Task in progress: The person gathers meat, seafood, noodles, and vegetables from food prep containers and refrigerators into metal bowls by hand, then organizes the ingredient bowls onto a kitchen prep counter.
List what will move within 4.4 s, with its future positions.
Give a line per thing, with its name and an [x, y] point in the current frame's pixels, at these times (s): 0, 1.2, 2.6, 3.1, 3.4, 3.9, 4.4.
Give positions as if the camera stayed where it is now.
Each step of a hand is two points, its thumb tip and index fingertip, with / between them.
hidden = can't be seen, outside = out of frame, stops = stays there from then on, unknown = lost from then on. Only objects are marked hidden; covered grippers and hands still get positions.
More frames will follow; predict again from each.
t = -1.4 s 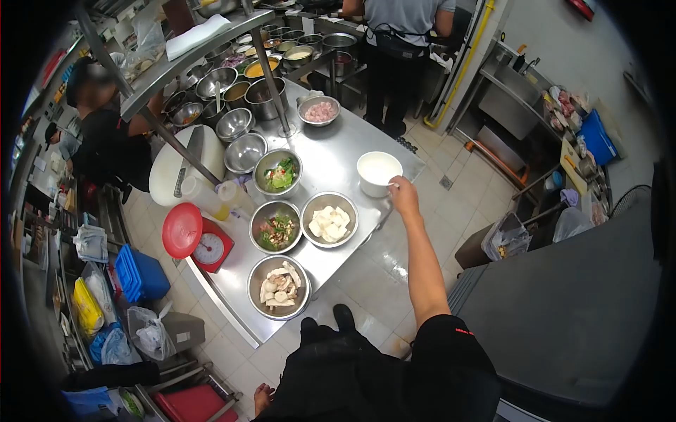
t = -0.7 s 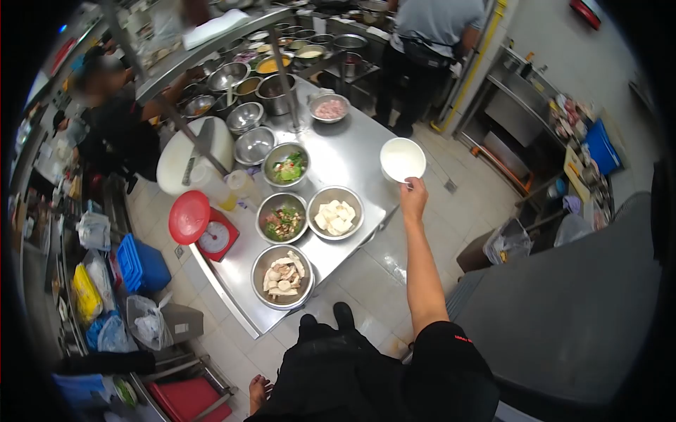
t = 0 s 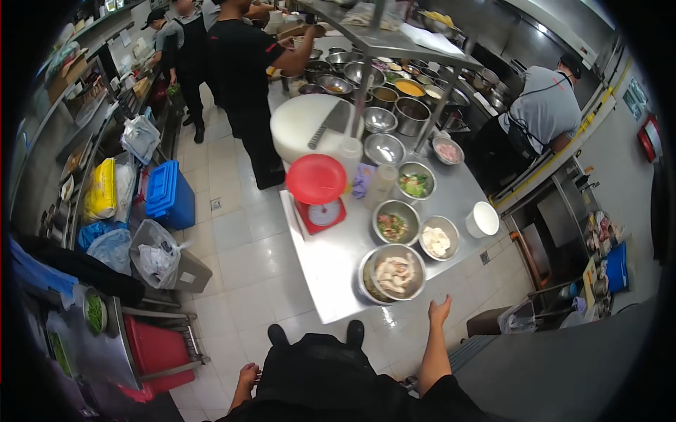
empty steel mixing bowl: [379, 120] [379, 120] [379, 111] [387, 121] [350, 92] [251, 105] [190, 121]
left hand: [257, 366]/[254, 363] [200, 267]/[200, 269] [229, 164]/[229, 168] [229, 162]/[228, 165] [240, 118]/[244, 123] [237, 101]/[244, 102] [180, 120]/[180, 120]
right hand: [433, 302]/[449, 295] [278, 304]/[282, 304] [368, 113]/[389, 112] [388, 123]/[388, 123] [350, 96]/[353, 96] [253, 92]/[258, 91] [259, 93]/[256, 100]

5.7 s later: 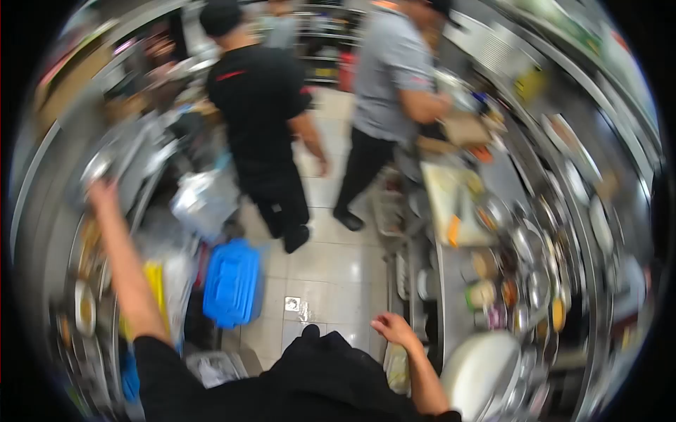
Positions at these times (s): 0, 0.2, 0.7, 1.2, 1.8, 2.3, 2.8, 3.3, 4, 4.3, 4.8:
clear plastic container: [444, 179] [444, 179] [444, 179] [444, 179] [461, 166] [531, 322] outside outside hidden hidden hidden
left hand: [116, 175]/[105, 172] [116, 165]/[119, 168] [304, 321]/[298, 325] [362, 250]/[359, 244] [448, 173]/[448, 168] [510, 282]/[531, 278] [481, 330]/[491, 331] [482, 333]/[492, 334] [466, 222]/[475, 227] [464, 172]/[468, 170] [463, 157]/[464, 157]
right hand: [373, 323]/[376, 322] [373, 321]/[378, 321] [382, 350]/[375, 357] [428, 271]/[422, 272] [467, 256]/[473, 254] [509, 336]/[518, 340] outside outside [494, 340]/[501, 345] [456, 220]/[463, 218] [454, 218]/[462, 215]

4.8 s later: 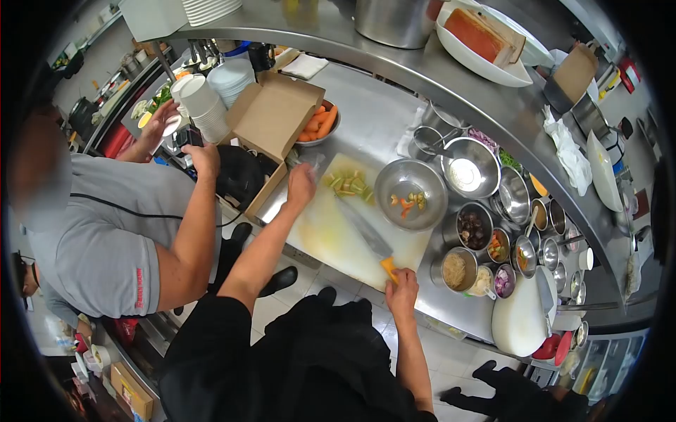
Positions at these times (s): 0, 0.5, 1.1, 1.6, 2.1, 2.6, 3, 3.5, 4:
clear plastic bag: [302, 162] [307, 190] [316, 202] [325, 231] [306, 223] [326, 275] [335, 284] [411, 411] outside
green bell pepper: hidden [296, 168] [310, 183] [335, 218] [349, 229] [350, 227] [348, 239] stops
left hand: [309, 174]/[310, 172] [307, 172]/[285, 167] [299, 190]/[306, 178] [315, 219]/[317, 213] [282, 219]/[277, 213] [319, 255]/[320, 259] [321, 270]/[329, 267] [374, 370]/[373, 360] [369, 384]/[369, 372]
right hand: [390, 283]/[396, 272] [392, 282]/[398, 272] [383, 272]/[391, 258] [334, 214]/[337, 212] [360, 222]/[364, 229] [350, 226]/[362, 220] [350, 278]/[363, 260] outside outside

